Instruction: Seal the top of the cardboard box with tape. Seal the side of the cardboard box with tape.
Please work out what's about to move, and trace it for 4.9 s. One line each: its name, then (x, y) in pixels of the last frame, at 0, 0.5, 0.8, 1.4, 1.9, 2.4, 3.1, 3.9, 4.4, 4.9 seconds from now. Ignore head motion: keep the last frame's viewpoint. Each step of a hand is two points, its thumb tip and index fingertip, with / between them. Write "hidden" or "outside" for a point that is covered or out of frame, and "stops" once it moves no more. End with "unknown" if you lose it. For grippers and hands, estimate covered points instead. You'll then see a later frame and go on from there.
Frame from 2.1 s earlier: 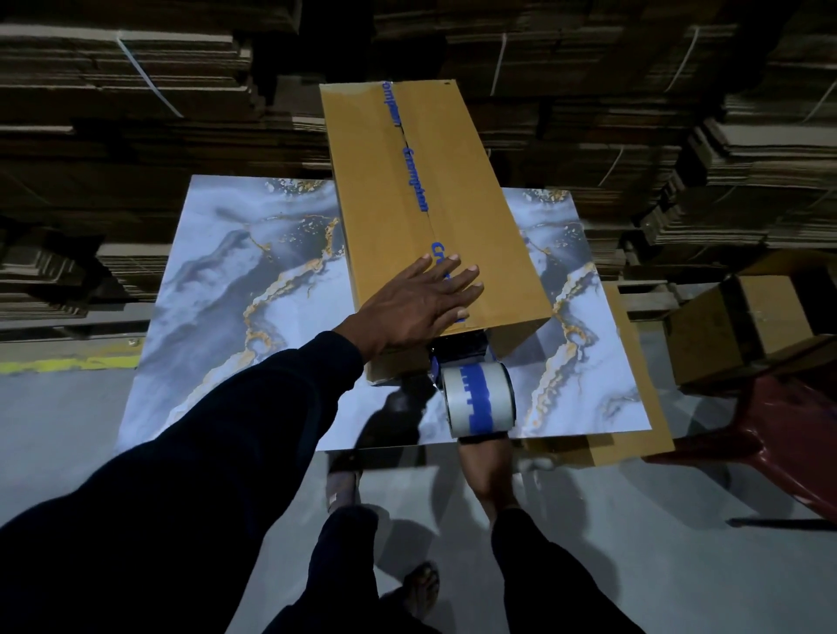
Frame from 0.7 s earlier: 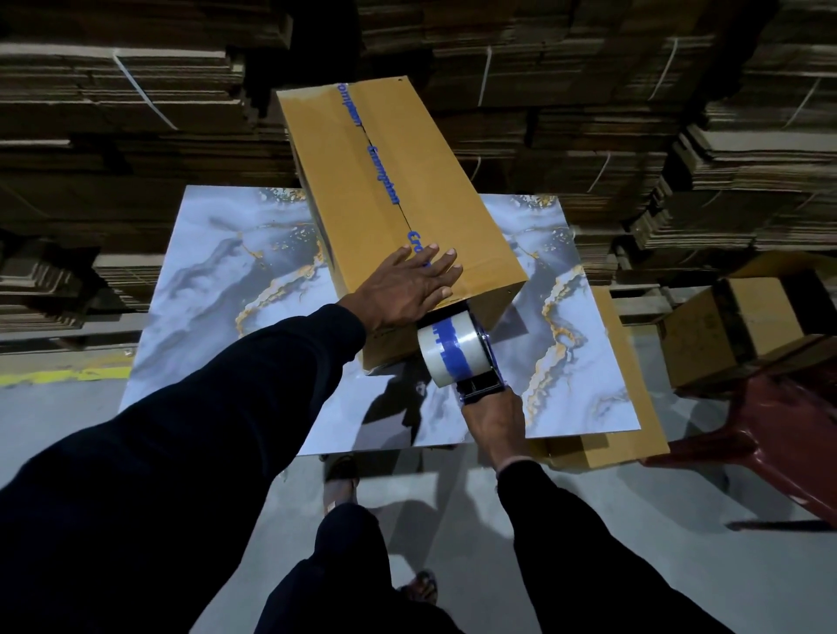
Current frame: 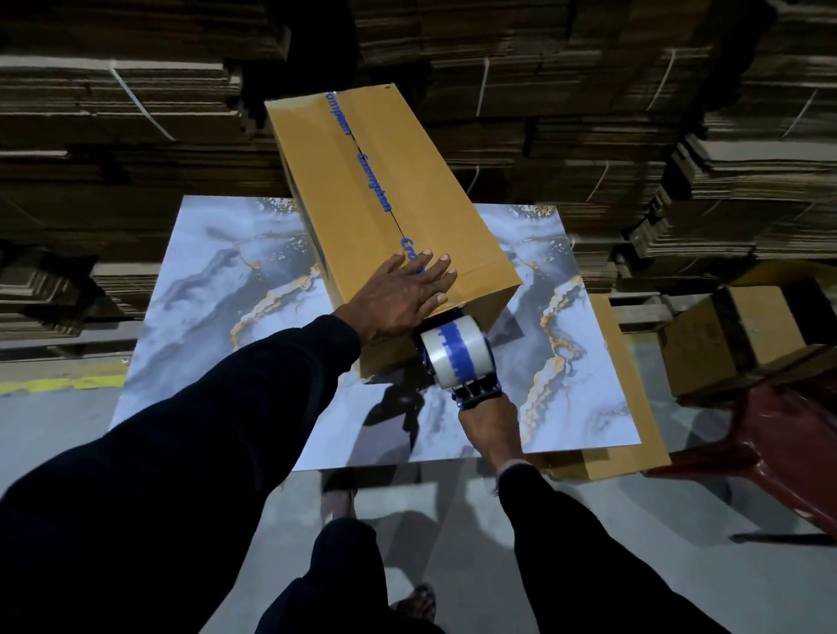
brown cardboard box with Crompton tape: (385, 217) (385, 217) (386, 218) (385, 211) (383, 210) (384, 213) (387, 214) (385, 216) (394, 219) (345, 264)
blue tape dispenser with tape roll: (460, 361) (465, 369) (474, 377) (448, 375) (480, 400) (518, 408) (523, 298) (497, 157) (487, 146) (461, 219)
left hand: (441, 294)/(452, 269) (443, 294)/(451, 270) (443, 293)/(451, 269) (442, 292)/(452, 269) (444, 291)/(453, 268) (455, 312)/(454, 261) (450, 345)/(453, 276) (394, 225)/(374, 193) (380, 211)/(348, 178) (333, 224)/(299, 170)
right hand: (464, 404)/(475, 396) (461, 410)/(465, 402) (459, 420)/(466, 418) (467, 405)/(480, 410) (469, 449)/(479, 438) (477, 456)/(502, 480) (478, 354)/(494, 368) (463, 203)/(466, 211) (456, 192)/(446, 197) (418, 276)/(411, 277)

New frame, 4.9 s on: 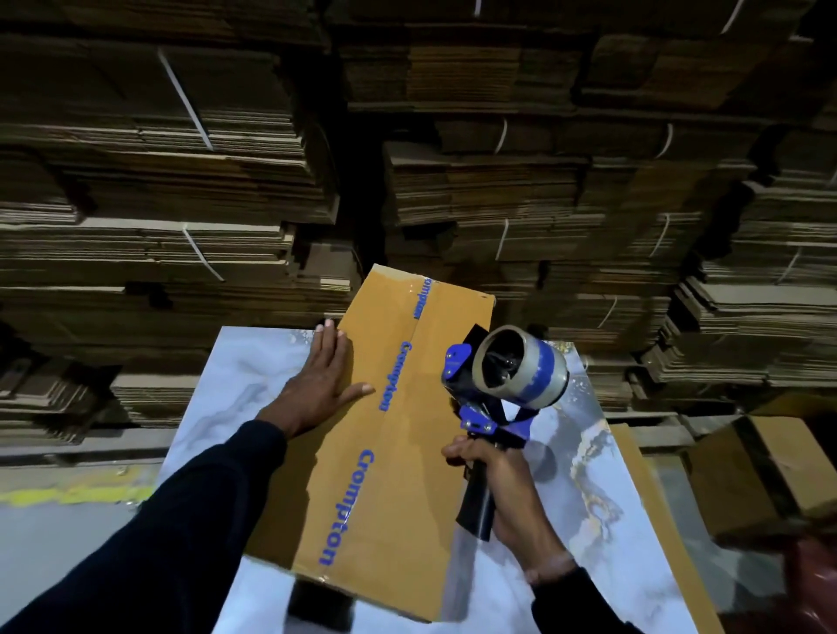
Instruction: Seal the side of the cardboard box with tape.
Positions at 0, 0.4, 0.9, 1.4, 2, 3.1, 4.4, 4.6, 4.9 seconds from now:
brown cardboard box with Crompton tape: (382, 431) (382, 431) (359, 452) (354, 452) (347, 476) (350, 461) stops
blue tape dispenser with tape roll: (501, 399) (487, 339) (451, 412) (560, 347) (577, 397) (537, 320) (538, 323) (542, 322) (548, 322)
left hand: (372, 386)/(342, 330) (376, 345)/(334, 323) (392, 366)/(380, 331) (403, 364)/(380, 362) (418, 382)/(405, 368) (485, 342)/(498, 326) (489, 326)/(489, 317) (489, 325)/(495, 321) (484, 324)/(488, 325)
right hand: (458, 457)/(450, 455) (452, 385)/(441, 385) (423, 486)/(408, 472) (525, 400)/(526, 390) (561, 476)/(551, 471) (526, 368)/(519, 370) (527, 374)/(517, 376) (530, 374)/(520, 378) (537, 376)/(529, 384)

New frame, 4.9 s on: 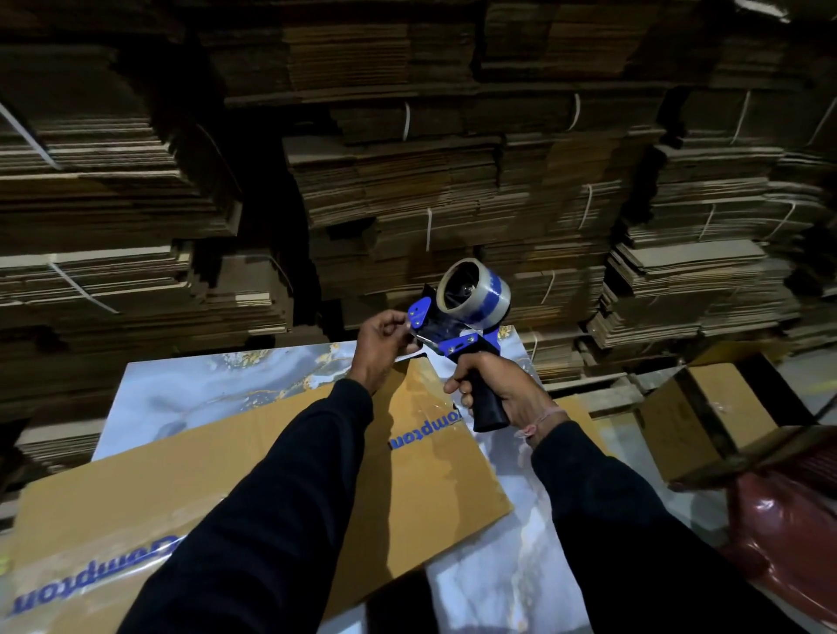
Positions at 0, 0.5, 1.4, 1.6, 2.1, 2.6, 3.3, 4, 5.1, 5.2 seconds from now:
brown cardboard box with Crompton tape: (265, 503) (265, 503) (265, 503) (265, 503) (265, 503) (265, 503) (268, 536) (262, 528) (216, 505) (215, 505)
blue tape dispenser with tape roll: (462, 322) (477, 319) (482, 314) (483, 313) (468, 329) (468, 340) (477, 364) (473, 355) (437, 349) (438, 353)
left hand: (406, 327)/(411, 327) (410, 332)/(412, 337) (412, 330)/(417, 328) (413, 334)/(418, 331) (413, 348)/(415, 351) (415, 367)/(422, 363) (432, 400)/(435, 380) (414, 385)/(422, 381) (376, 359)/(381, 348) (375, 359)/(380, 348)
right hand: (457, 380)/(449, 391) (463, 376)/(454, 383) (468, 360)/(460, 365) (466, 360)/(456, 367) (461, 381)/(452, 391) (460, 392)/(451, 400) (464, 418)/(463, 420) (455, 406)/(452, 414) (424, 398)/(420, 408) (422, 401)/(418, 409)

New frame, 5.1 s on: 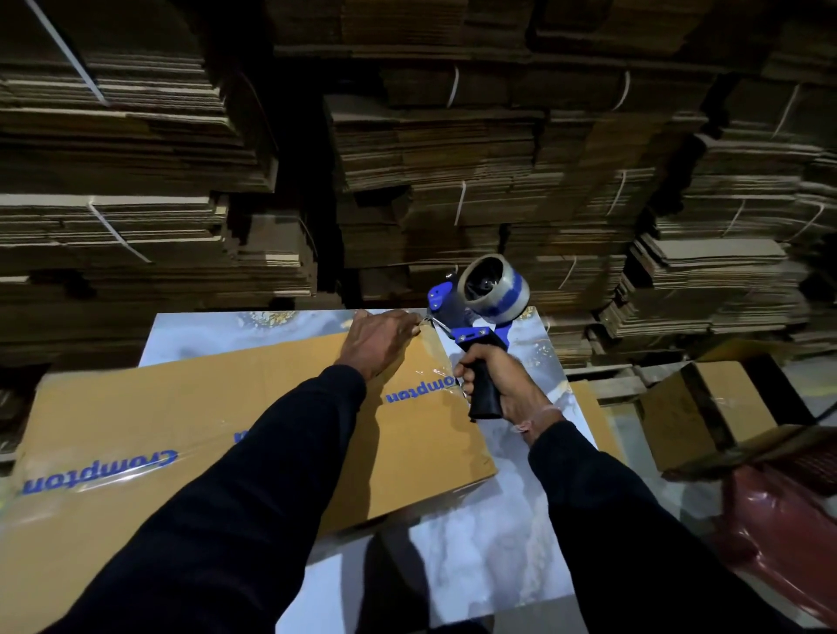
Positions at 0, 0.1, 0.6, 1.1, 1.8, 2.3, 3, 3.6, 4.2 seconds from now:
brown cardboard box with Crompton tape: (255, 451) (254, 452) (251, 452) (249, 450) (241, 440) (238, 428) stops
blue tape dispenser with tape roll: (480, 316) (481, 320) (494, 341) (504, 366) (508, 379) (492, 372) (500, 387) (515, 442) (529, 485)
right hand: (463, 364)/(460, 372) (461, 366)/(458, 373) (470, 394)/(469, 402) (482, 425)/(480, 434) (479, 433)/(476, 443) (467, 425)/(463, 435) (471, 442)/(466, 453) (482, 510)/(478, 521) (487, 557)/(488, 578)

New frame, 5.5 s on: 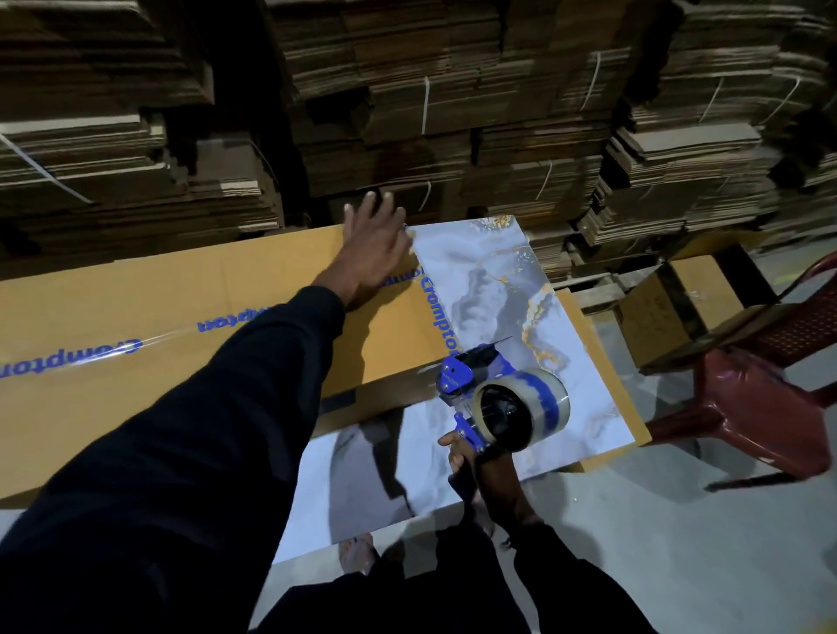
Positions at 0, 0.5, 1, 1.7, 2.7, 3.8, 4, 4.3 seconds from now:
blue tape dispenser with tape roll: hidden hidden (501, 435) (478, 409) (471, 389) (514, 427) (532, 404) (541, 376)
left hand: (406, 230)/(400, 212) (475, 322)/(438, 334) (473, 320)/(439, 329) (469, 315)/(432, 330) (463, 306)/(429, 325) (469, 301)/(433, 324) (472, 299)/(457, 313) (453, 335)/(452, 337)

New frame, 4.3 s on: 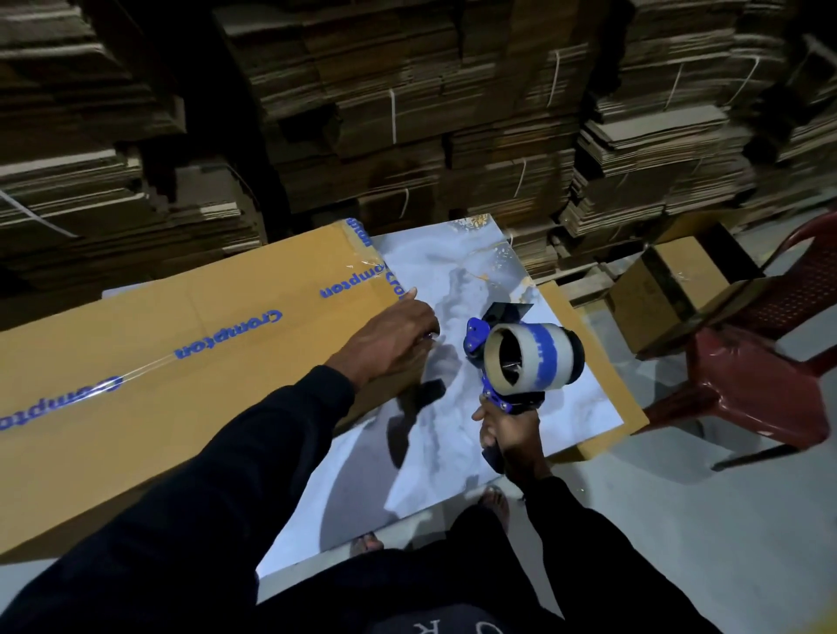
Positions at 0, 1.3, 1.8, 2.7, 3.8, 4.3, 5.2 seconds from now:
brown cardboard box with Crompton tape: (207, 373) (207, 373) (188, 377) (185, 397) (295, 354) (334, 336) (355, 315)
blue tape dispenser with tape roll: (519, 366) (429, 231) (433, 233) (370, 296) (407, 248) (403, 217) (476, 270)
left hand: (430, 333)/(430, 335) (387, 247)/(374, 264) (355, 207)/(343, 229) (280, 244)/(268, 248) (253, 284)/(234, 246) (266, 298)/(232, 268) (429, 310)/(424, 310)
right hand: (481, 400)/(481, 420) (382, 272)/(377, 288) (389, 278)/(383, 290) (310, 347)/(306, 360) (385, 299)/(381, 307) (395, 268)/(393, 275) (430, 326)/(426, 340)

